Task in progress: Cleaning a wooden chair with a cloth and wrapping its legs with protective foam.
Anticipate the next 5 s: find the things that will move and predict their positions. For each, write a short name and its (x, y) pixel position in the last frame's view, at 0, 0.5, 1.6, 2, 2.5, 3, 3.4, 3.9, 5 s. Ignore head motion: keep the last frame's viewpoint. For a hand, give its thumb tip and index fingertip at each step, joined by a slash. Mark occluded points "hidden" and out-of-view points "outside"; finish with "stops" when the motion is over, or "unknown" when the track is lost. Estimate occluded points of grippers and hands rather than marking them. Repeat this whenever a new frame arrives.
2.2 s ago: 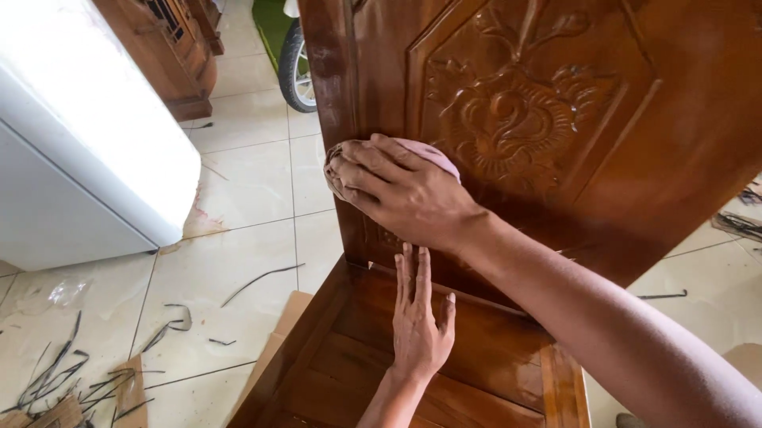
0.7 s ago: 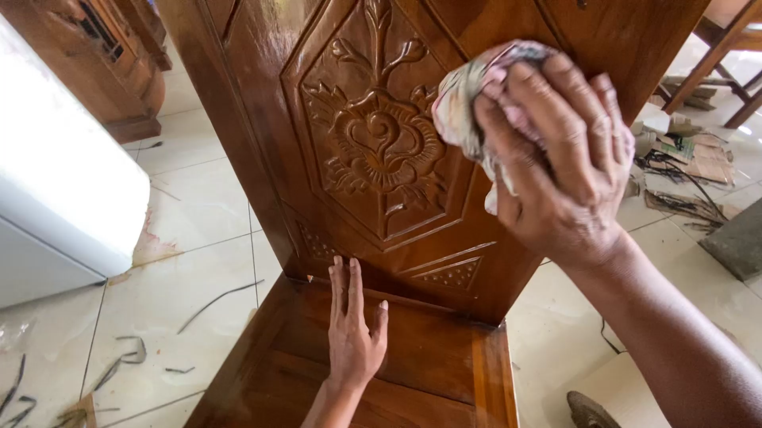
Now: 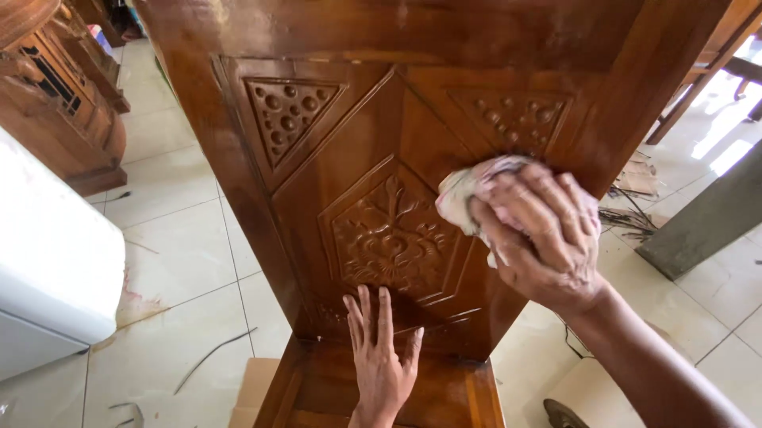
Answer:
pink and white cloth: (494, 196) (570, 124) (299, 114) (243, 176) (367, 352) (492, 404) (497, 392) (502, 384) (445, 385)
left hand: (421, 334)/(384, 295) (424, 335)/(385, 304) (392, 352)/(361, 320) (383, 375)/(352, 341) (342, 384)/(335, 372) (412, 401)/(407, 384) outside/(444, 400) outside/(443, 395) (420, 412)/(430, 381)
right hand: (486, 205)/(480, 195) (566, 140)/(574, 106) (261, 137)/(235, 108) (201, 203)/(145, 187) (356, 374)/(333, 362) (486, 426)/(502, 396) (486, 404)/(500, 387) (496, 398)/(504, 397) (436, 402)/(444, 379)

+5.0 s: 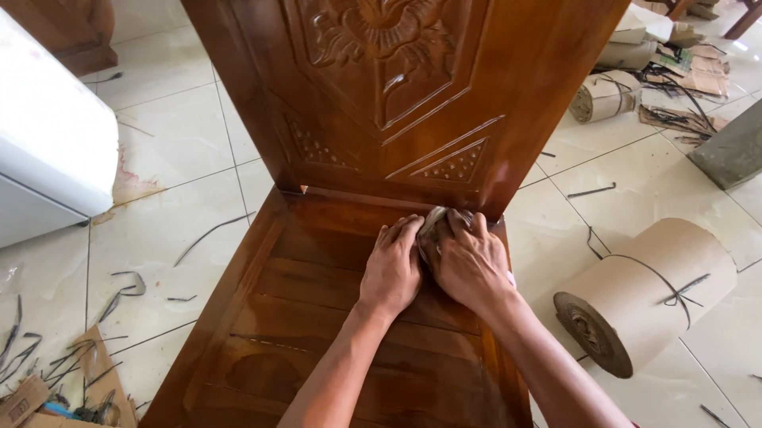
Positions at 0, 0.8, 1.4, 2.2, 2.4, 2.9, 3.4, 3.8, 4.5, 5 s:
pink and white cloth: (443, 231) (344, 224) (316, 216) (362, 218) (431, 225) (505, 243) (503, 248) (506, 265) (496, 403) (496, 425)
left hand: (412, 248)/(424, 218) (281, 250)/(288, 229) (251, 237)/(258, 222) (327, 270)/(326, 229) (387, 284)/(377, 241) (413, 304)/(403, 256) (415, 305)/(404, 257) (415, 307)/(408, 261) outside/(509, 422) outside
right hand: (431, 245)/(442, 228) (318, 233)/(337, 214) (293, 234)/(297, 216) (348, 238)/(347, 219) (411, 244)/(418, 227) (498, 255)/(505, 240) (504, 264)/(507, 247) (505, 289)/(506, 270) outside outside

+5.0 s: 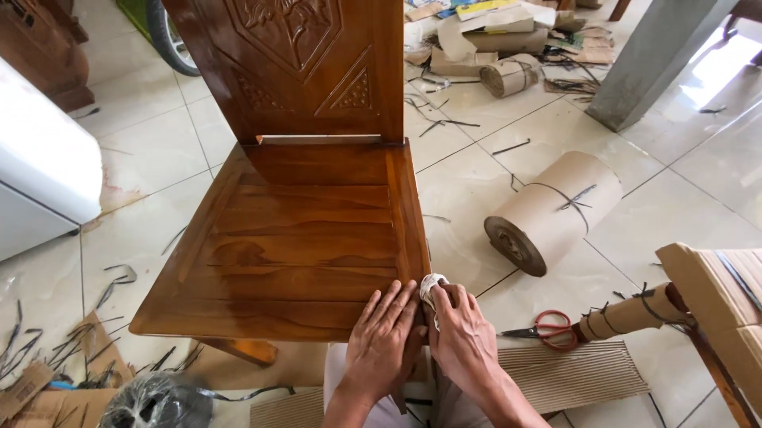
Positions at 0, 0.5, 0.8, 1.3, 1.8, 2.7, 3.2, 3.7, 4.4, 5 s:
pink and white cloth: (433, 292) (431, 283) (432, 278) (476, 283) (484, 333) stops
carved wooden chair: (310, 178) (310, 178) (310, 178) (310, 178) (310, 178) (302, 237) (307, 241) (322, 269) (326, 299) (328, 326)
corrugated cardboard wrapping strip: (288, 410) (288, 410) (288, 410) (288, 410) (288, 410) (288, 410) (288, 410) (288, 410) (332, 412) (381, 401)
left hand: (419, 328)/(418, 289) (422, 326)/(415, 285) (436, 348)/(415, 290) (446, 331)/(430, 287) (387, 303)/(400, 277) (357, 300)/(293, 286) (329, 302)/(275, 293) (344, 422)/(345, 403) outside/(371, 408) (377, 407)/(378, 400)
right hand: (438, 327)/(435, 287) (437, 319)/(434, 282) (435, 291)/(436, 271) (453, 261)/(458, 259) (441, 241)/(433, 249) (413, 258)/(419, 272) (410, 256)/(395, 258) (416, 253)/(400, 243) (427, 277)/(404, 265) (420, 362)/(411, 359)

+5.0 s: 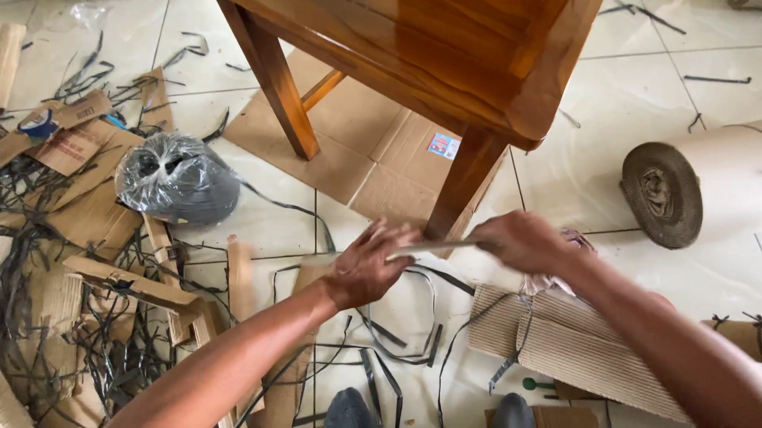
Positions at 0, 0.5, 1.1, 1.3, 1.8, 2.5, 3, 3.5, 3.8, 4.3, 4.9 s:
corrugated cardboard wrapping strip: (423, 247) (449, 237) (438, 235) (453, 223) (470, 215) (466, 201) (460, 189) (466, 180) stops
length of black plastic twine: (467, 323) (467, 323) (467, 323) (467, 323) (467, 323) (467, 323) (467, 323) (467, 323) (467, 323) (453, 339) (504, 290)
flat brown cardboard strip: (298, 345) (303, 329) (235, 348) (211, 359) (206, 310) stops
curled tan cardboard piece: (240, 297) (240, 297) (179, 311) (164, 313) (178, 307) stops
tangle of black twine scraps: (383, 339) (374, 341) (286, 346) (252, 345) (331, 355) stops
left hand: (406, 268)/(410, 264) (341, 367)/(382, 363) (234, 377)/(266, 344) (208, 371)/(206, 368) (430, 237)/(435, 201) (448, 207)/(446, 209) (444, 197)/(435, 185) (497, 188)/(470, 160) (501, 193)/(480, 165) (502, 197)/(480, 160) (499, 193)/(476, 160)
right hand: (479, 246)/(468, 242) (532, 257)/(533, 248) (529, 249)/(517, 234) (541, 214)/(537, 199) (531, 188)/(516, 163) (508, 196)/(536, 168) (466, 182)/(506, 139) (461, 189)/(501, 136) (493, 237)/(499, 227) (472, 325)/(464, 320) (570, 233)/(569, 220)

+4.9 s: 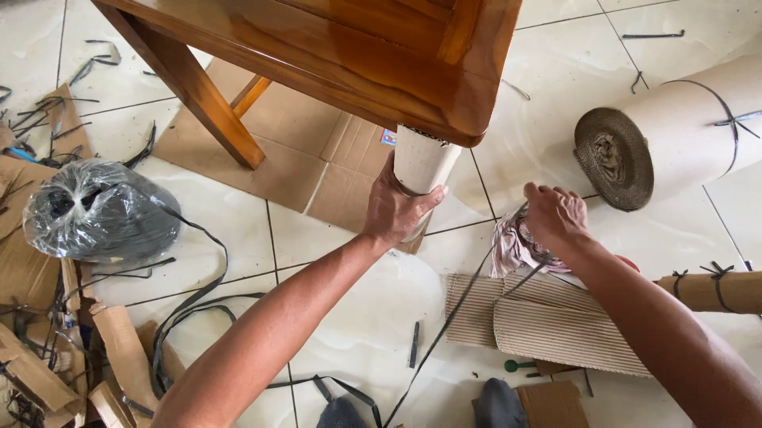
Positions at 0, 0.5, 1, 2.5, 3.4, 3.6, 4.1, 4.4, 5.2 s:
corrugated cardboard wrapping strip: (421, 178) (425, 178) (424, 182) (425, 194) (425, 194) (425, 194) (425, 194) (425, 194) (416, 176)
length of black plastic twine: (476, 276) (434, 275) (454, 304) (449, 344) (457, 237) (452, 258) (426, 244) (462, 202) (430, 180)
left hand: (454, 189)/(427, 156) (455, 192)/(428, 154) (452, 196)/(413, 159) (406, 349)/(403, 333) (362, 255)/(368, 263) (370, 258)/(372, 268) (407, 239)/(405, 245) (399, 200)/(386, 174) (410, 188)/(395, 165)
right hand: (533, 213)/(530, 200) (496, 252)/(489, 256) (418, 217)/(441, 194) outside/(464, 416) (505, 225)/(505, 221) (497, 247)/(489, 237) (440, 242)/(434, 223) (484, 199)/(482, 186) (421, 188)/(452, 137)

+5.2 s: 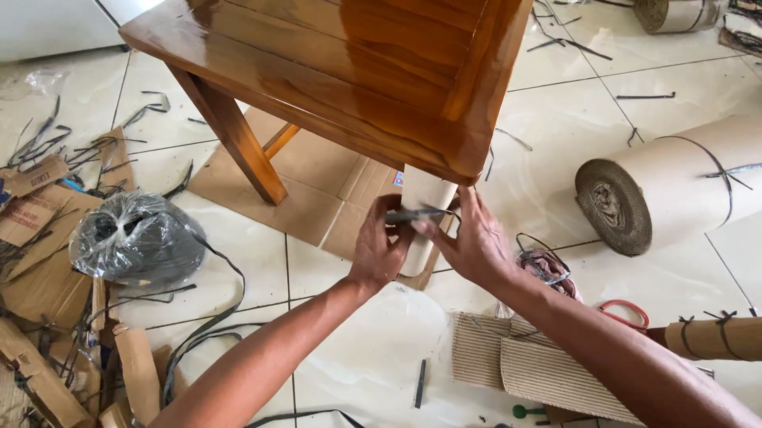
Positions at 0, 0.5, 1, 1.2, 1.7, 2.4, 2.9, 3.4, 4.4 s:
length of black plastic twine: (435, 214) (434, 216) (505, 217) (520, 202) (510, 206) (500, 248) (507, 241) (508, 240) (517, 230)
left hand: (418, 225)/(405, 204) (448, 229)/(434, 183) (457, 221)/(438, 196) (455, 219)/(436, 196) (451, 223)/(431, 198) (452, 224)/(430, 199) (448, 231)/(416, 194) (455, 236)/(407, 194) (469, 221)/(448, 189)
right hand: (428, 225)/(456, 181) (424, 228)/(451, 204) (480, 222)/(484, 190) (507, 199)/(504, 215) (466, 214)/(477, 217) (417, 257)/(435, 249) (414, 258)/(428, 255) (432, 267)/(430, 252) (483, 203)/(462, 222)

